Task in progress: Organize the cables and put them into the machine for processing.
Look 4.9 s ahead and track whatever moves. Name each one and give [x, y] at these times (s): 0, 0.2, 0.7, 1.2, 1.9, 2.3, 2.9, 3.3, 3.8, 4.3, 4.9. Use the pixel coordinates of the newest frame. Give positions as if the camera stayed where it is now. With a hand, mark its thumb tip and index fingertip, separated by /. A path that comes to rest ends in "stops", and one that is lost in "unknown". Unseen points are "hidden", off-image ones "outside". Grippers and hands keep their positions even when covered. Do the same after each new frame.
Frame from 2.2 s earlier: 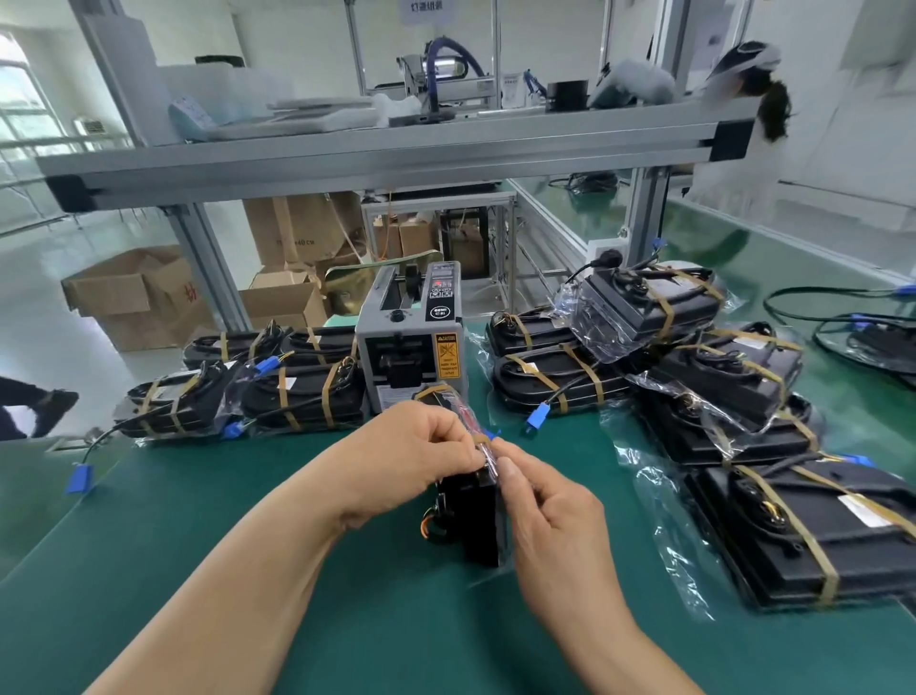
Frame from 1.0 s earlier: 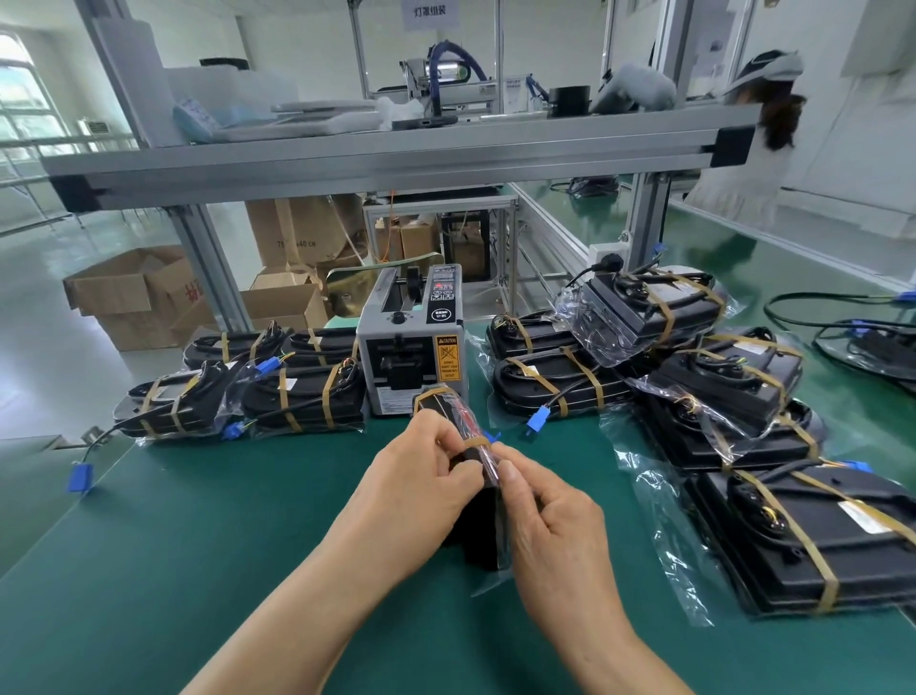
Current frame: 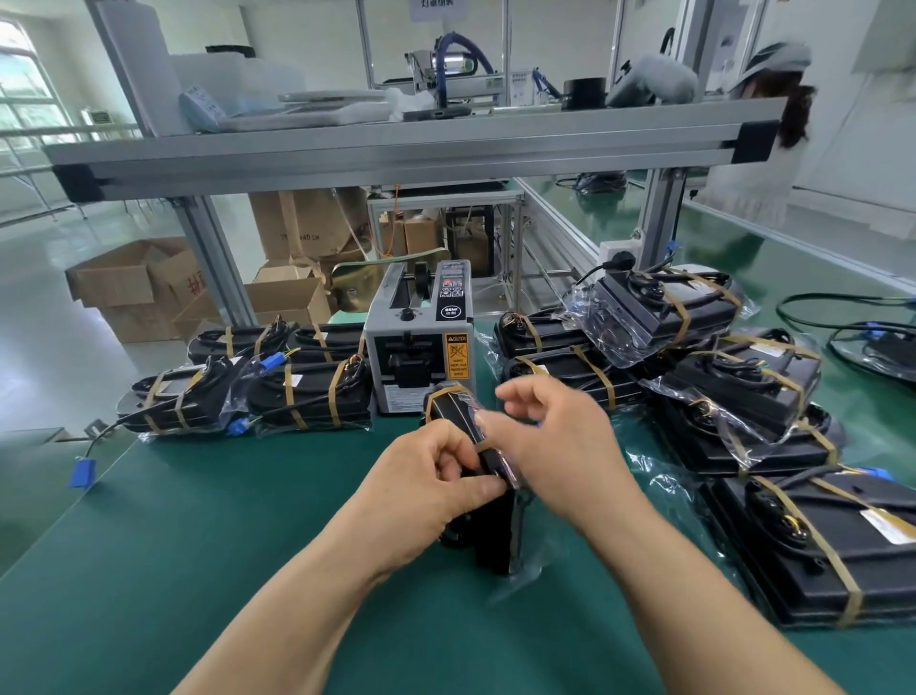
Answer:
black banded lamp unit with cable and plastic film: [481, 494] [482, 485] [473, 482] [474, 473] [466, 475] [466, 472] [464, 474] [464, 474] [464, 474] [461, 475] [469, 481]
left hand: [499, 482]/[471, 469] [499, 481]/[469, 469] [493, 466]/[471, 472] [410, 353]/[415, 359] [446, 389]/[446, 402] [455, 389]/[451, 403] [453, 394]/[444, 406] [456, 394]/[436, 405] [452, 384]/[439, 395] [431, 403]/[439, 399] [388, 434]/[399, 448]
right hand: [474, 416]/[489, 397] [438, 405]/[466, 388] [477, 380]/[477, 399] [477, 377]/[479, 398] [471, 375]/[474, 402] [467, 376]/[472, 402] [463, 376]/[468, 401] [462, 376]/[467, 402] [462, 376]/[466, 401] [414, 384]/[469, 363] [441, 397]/[417, 383]

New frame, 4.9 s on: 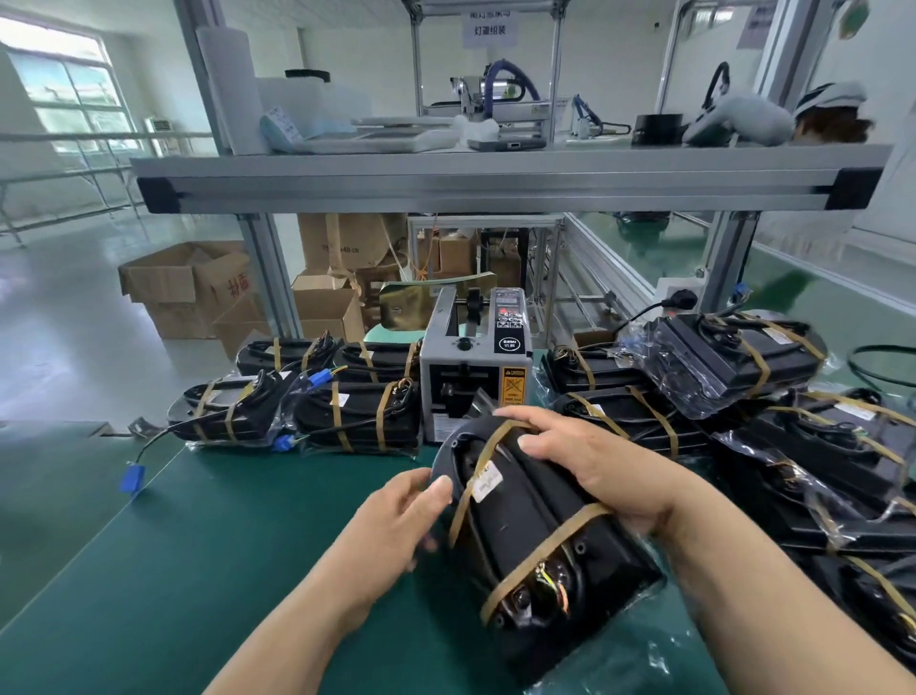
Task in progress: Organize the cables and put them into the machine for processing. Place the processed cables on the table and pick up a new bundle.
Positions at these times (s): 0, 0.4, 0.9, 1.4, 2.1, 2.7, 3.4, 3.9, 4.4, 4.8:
black banded lamp unit with cable and plastic film: [540, 537] [456, 521] [314, 301] [371, 322] [384, 338] [378, 341] stops
black banded lamp unit with blue connector and plastic film: [876, 609] [876, 609] [876, 609] [876, 609] [876, 609] [876, 609] [876, 609] [903, 649] [842, 613] [584, 530]
left hand: [448, 474]/[455, 488] [387, 447]/[408, 484] [243, 289]/[262, 320] [339, 300]/[343, 328] [353, 322]/[336, 340] [346, 328]/[332, 355] [643, 323]/[653, 319] [860, 563]/[770, 514] [787, 562]/[758, 552] [541, 512]/[537, 518]
right hand: [511, 441]/[481, 421] [464, 426]/[446, 434] [434, 331]/[402, 333] [399, 419]/[389, 403] [395, 378]/[384, 357] [418, 393]/[405, 373] [670, 371]/[652, 346] outside outside [592, 486]/[589, 356]

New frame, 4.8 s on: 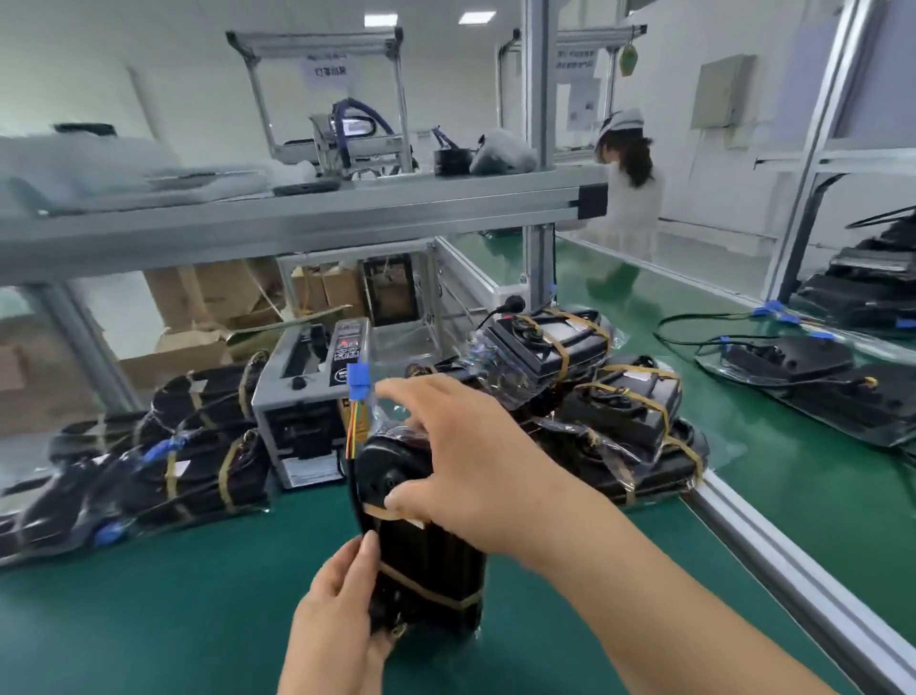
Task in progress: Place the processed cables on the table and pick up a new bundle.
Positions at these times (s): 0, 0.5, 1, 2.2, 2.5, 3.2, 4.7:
black banded lamp unit with blue connector and plastic film: [422, 537] [330, 554] [313, 530] [331, 514] [325, 509] [370, 477] [351, 464]
left hand: [378, 532]/[380, 538] [323, 584]/[314, 564] [263, 473]/[286, 429] [343, 422]/[342, 433] [340, 396]/[348, 392] [303, 431]/[309, 437] [369, 403]/[360, 416]
right hand: [385, 496]/[374, 377] [299, 575]/[339, 442] [325, 560]/[323, 472] [329, 537]/[316, 461] [336, 541]/[322, 460] [369, 460]/[395, 423] [352, 443]/[358, 424]

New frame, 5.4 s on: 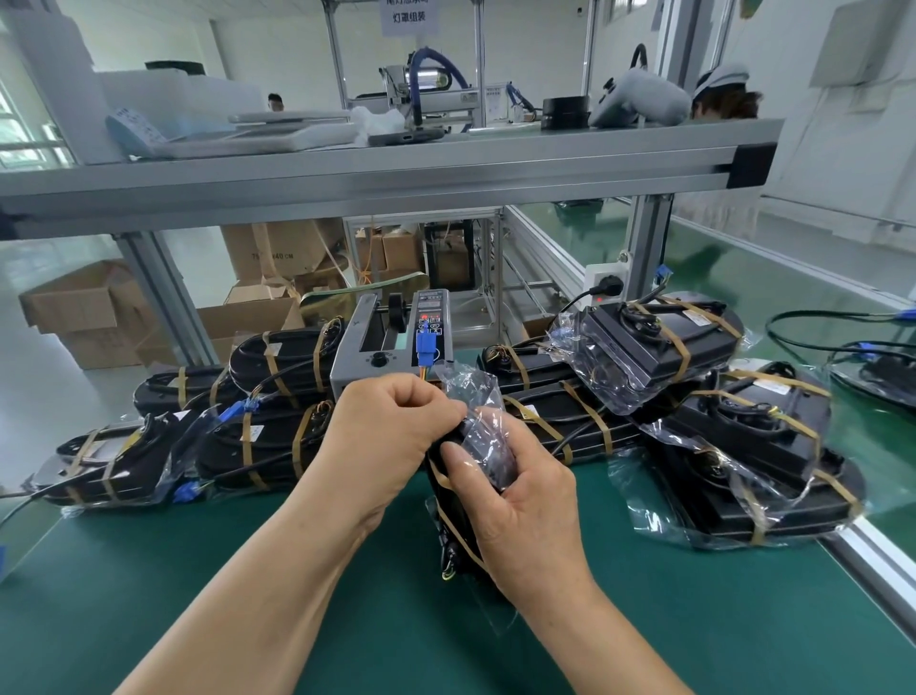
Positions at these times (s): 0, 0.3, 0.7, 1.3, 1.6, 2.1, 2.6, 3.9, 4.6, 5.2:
black banded lamp unit with blue connector and plastic film: [464, 490] [465, 490] [463, 491] [457, 495] [452, 497] [462, 490] [452, 496] [480, 545] [505, 528] [507, 531]
left hand: [465, 403]/[460, 416] [460, 402]/[457, 417] [460, 407]/[455, 419] [450, 416]/[423, 396] [436, 413]/[439, 410] [466, 404]/[439, 396] [431, 395]/[434, 411] [529, 664]/[492, 556] [418, 528]/[436, 504] [383, 402]/[383, 404]
right hand: [446, 450]/[454, 428] [448, 449]/[455, 431] [445, 449]/[452, 433] [434, 456]/[443, 437] [433, 461]/[441, 436] [447, 452]/[445, 429] [437, 470]/[443, 420] [543, 574]/[512, 518] [544, 548]/[520, 502] [549, 546]/[529, 497]

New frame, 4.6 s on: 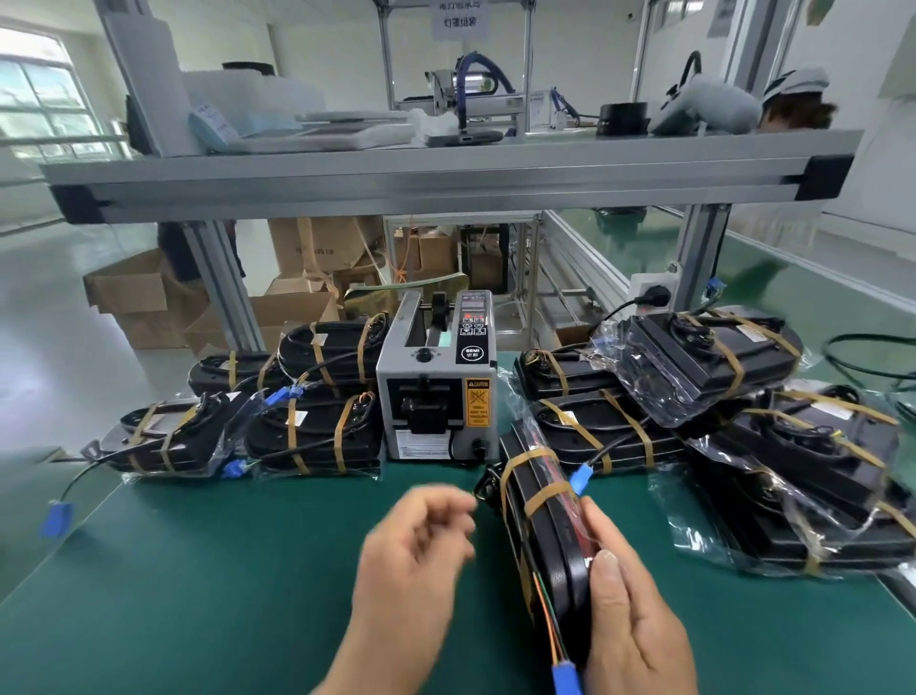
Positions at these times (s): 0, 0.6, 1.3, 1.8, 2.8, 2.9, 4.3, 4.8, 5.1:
black banded lamp unit with blue connector and plastic film: [547, 530] [550, 533] [553, 537] [553, 536] [554, 540] [555, 541] [556, 551] [555, 546] [552, 537]
left hand: [459, 522]/[481, 500] [425, 397]/[425, 399] [566, 525]/[552, 544] [563, 521]/[546, 535] [582, 521]/[546, 507] [589, 545]/[545, 510] [556, 514]/[542, 517] [553, 502]/[541, 506] [500, 415]/[520, 407]
right hand: [587, 554]/[563, 506] [592, 553]/[573, 501] [590, 554]/[573, 503] [592, 560]/[569, 503] [595, 562]/[566, 502] [599, 560]/[568, 502] [523, 401]/[537, 428] [525, 398]/[527, 421] [531, 395]/[525, 418]

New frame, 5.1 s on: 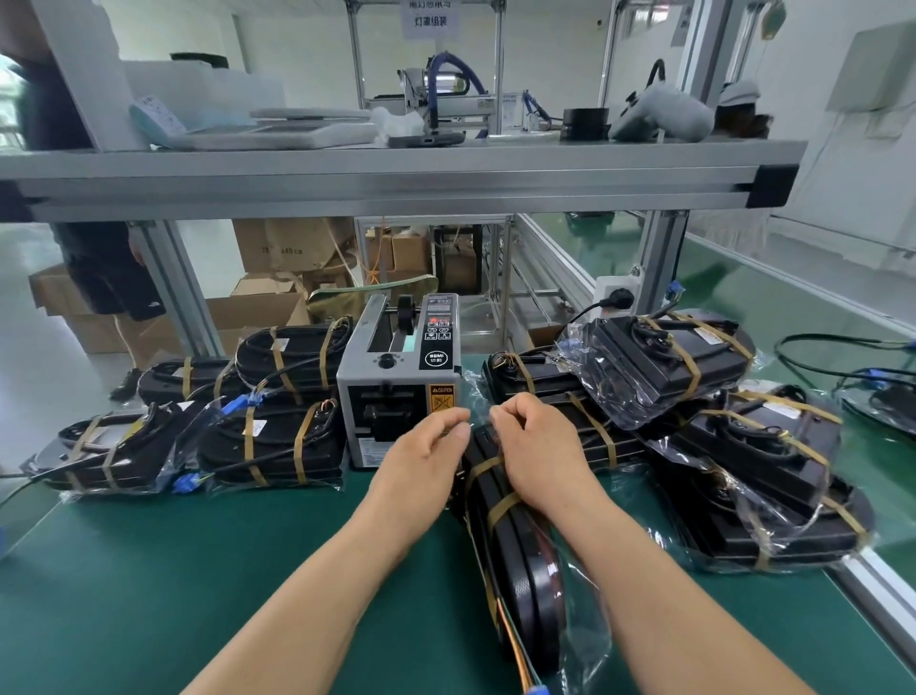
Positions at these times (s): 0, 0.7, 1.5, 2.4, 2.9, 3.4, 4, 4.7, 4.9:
black banded lamp unit with blue connector and plastic film: [515, 545] [514, 544] [512, 543] [510, 545] [512, 545] [514, 545] [482, 565] [485, 539] [490, 525]
left hand: [462, 422]/[482, 413] [390, 403]/[393, 416] [479, 427]/[475, 439] [487, 432]/[471, 436] [487, 413]/[477, 432] [486, 446]/[480, 436] [473, 482]/[509, 459] [508, 554]/[514, 538] [507, 558]/[512, 542]
right hand: [494, 401]/[489, 424] [499, 407]/[491, 428] [497, 406]/[494, 431] [498, 409]/[493, 429] [497, 407]/[491, 426] [496, 397]/[489, 436] [439, 465]/[464, 384] [558, 447]/[504, 407] [576, 451]/[512, 406]

